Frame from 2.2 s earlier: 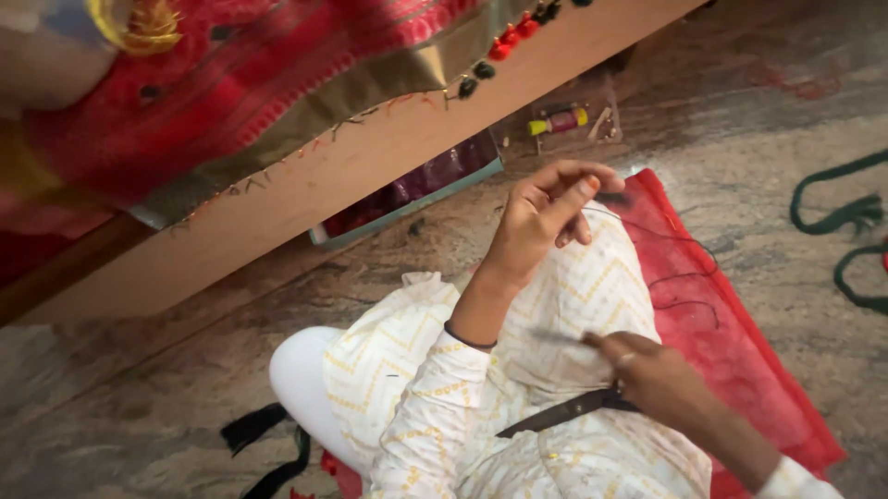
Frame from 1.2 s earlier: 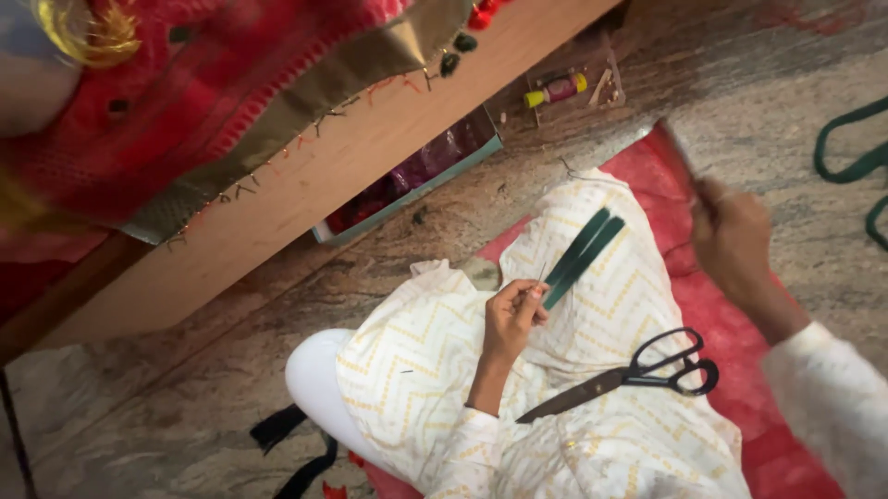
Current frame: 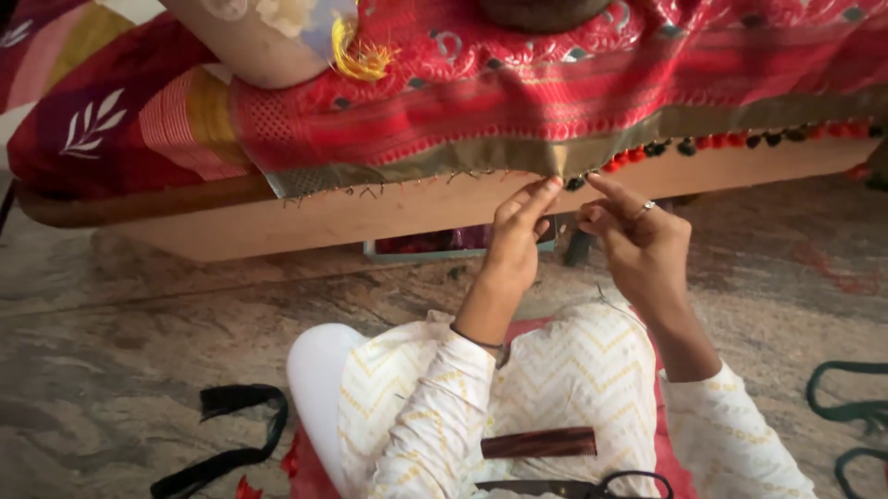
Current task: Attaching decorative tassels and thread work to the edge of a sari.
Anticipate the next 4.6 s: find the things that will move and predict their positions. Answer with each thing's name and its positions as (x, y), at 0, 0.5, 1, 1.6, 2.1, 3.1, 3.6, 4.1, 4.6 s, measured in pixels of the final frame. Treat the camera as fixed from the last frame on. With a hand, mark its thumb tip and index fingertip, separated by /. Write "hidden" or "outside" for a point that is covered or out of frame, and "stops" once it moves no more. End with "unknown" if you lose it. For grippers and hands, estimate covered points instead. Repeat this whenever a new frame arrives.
dark green thread bundle: (579, 244) (570, 222) (572, 224) (571, 224) (573, 226) (559, 235) (578, 213) (591, 191) (587, 197)
left hand: (550, 187)/(556, 183) (559, 204)/(560, 201) (561, 202)/(563, 201) (559, 203)/(563, 202) (558, 204)/(562, 204) (559, 202)/(559, 200) (592, 209)/(595, 187) (580, 193)/(603, 175) (576, 198)/(596, 192)
right hand: (599, 207)/(594, 184) (587, 192)/(581, 187) (585, 192)/(580, 187) (582, 193)/(579, 188) (581, 193)/(577, 187) (571, 198)/(576, 191) (607, 195)/(614, 189) (621, 147)/(613, 141) (611, 165)/(605, 152)

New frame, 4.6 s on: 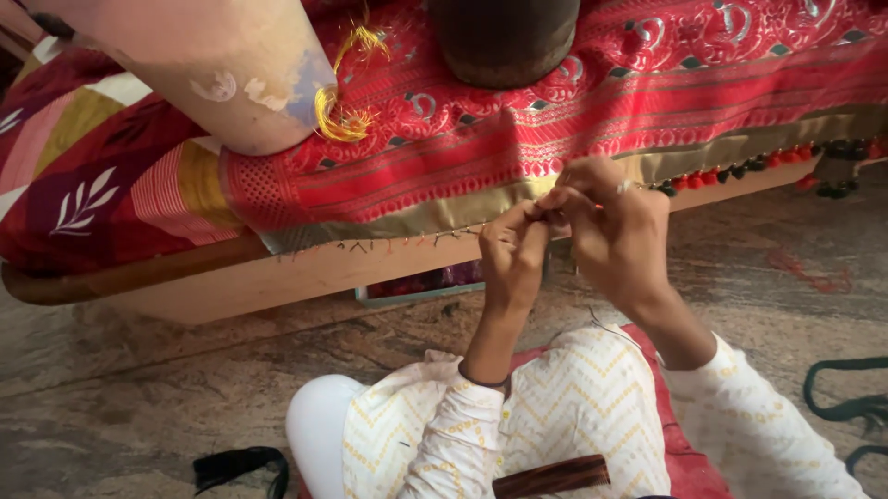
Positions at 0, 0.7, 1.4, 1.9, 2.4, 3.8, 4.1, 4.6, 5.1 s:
dark green thread bundle: (552, 222) (551, 266) (572, 152) (586, 251) (547, 260) (553, 254) (549, 261) (562, 252) (560, 255)
brown comb: (551, 477) (551, 477) (551, 477) (551, 477) (551, 477) (551, 477) (551, 477) (551, 477) (548, 423)
left hand: (543, 222)/(560, 216) (547, 219)/(565, 218) (545, 227)/(567, 228) (545, 241)/(534, 233) (539, 243)/(523, 251) (547, 239)/(566, 239) (544, 243)/(553, 230) (554, 227)/(568, 224) (555, 219)/(571, 223)

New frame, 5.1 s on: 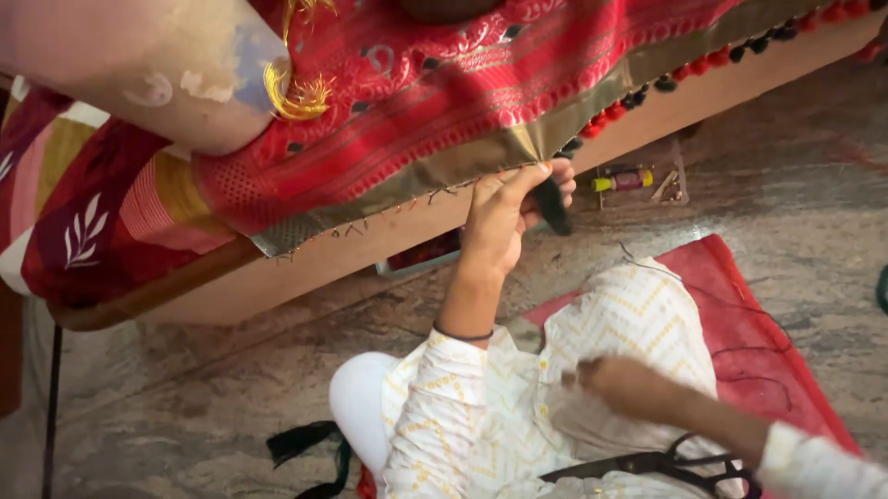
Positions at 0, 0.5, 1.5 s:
dark green thread bundle: (551, 205) (545, 201) (552, 226)
brown comb: (574, 377) (653, 163) (642, 351)
right hand: (607, 394)/(568, 374) (647, 202)/(596, 185) (622, 324)/(611, 316)

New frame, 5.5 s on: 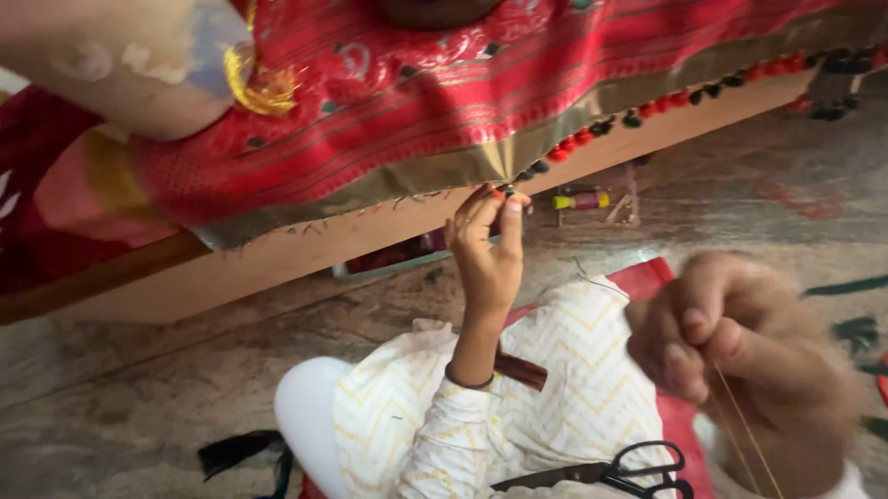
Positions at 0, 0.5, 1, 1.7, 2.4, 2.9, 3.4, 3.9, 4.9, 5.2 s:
dark green thread bundle: (508, 197) (526, 198) (517, 196) (522, 202) (519, 213) (509, 207) (515, 212) (516, 211) (515, 202) (517, 201)
thin gold thread strand: (738, 423) hidden hidden (542, 196) (521, 195) (549, 215) (510, 199) (524, 205) (510, 190) (529, 201)
left hand: (515, 201)/(521, 204) (526, 199)/(534, 205) (522, 196)/(529, 199) (530, 204)/(536, 202) (527, 216)/(525, 210) (513, 212)/(516, 207) (522, 218)/(519, 214) (520, 220)/(516, 208) (520, 214)/(522, 209) (521, 212)/(526, 208)

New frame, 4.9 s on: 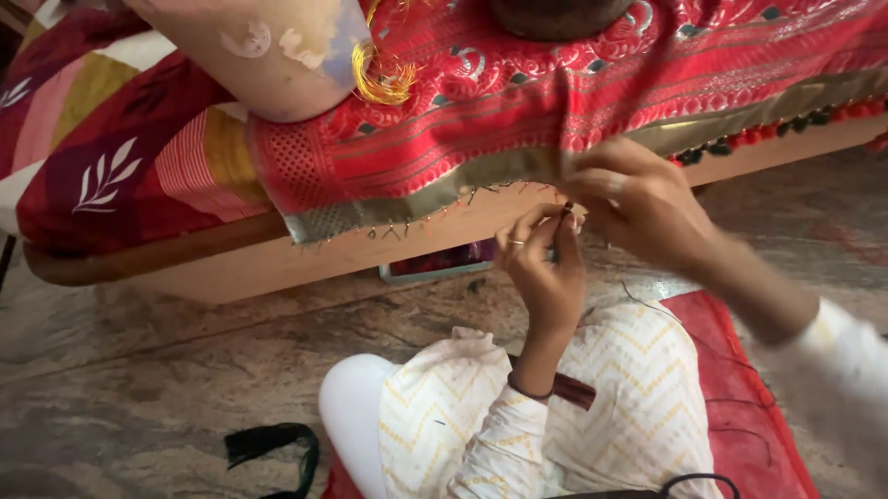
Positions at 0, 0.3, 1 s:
dark green thread bundle: (568, 211) (570, 210) (591, 229)
thin gold thread strand: (566, 198) (581, 211) (604, 191)
left hand: (572, 222)/(574, 218) (573, 221)/(578, 218) (591, 211)/(579, 221)
right hand: (586, 200)/(570, 185) (584, 219)/(577, 205) (619, 181)/(621, 179)

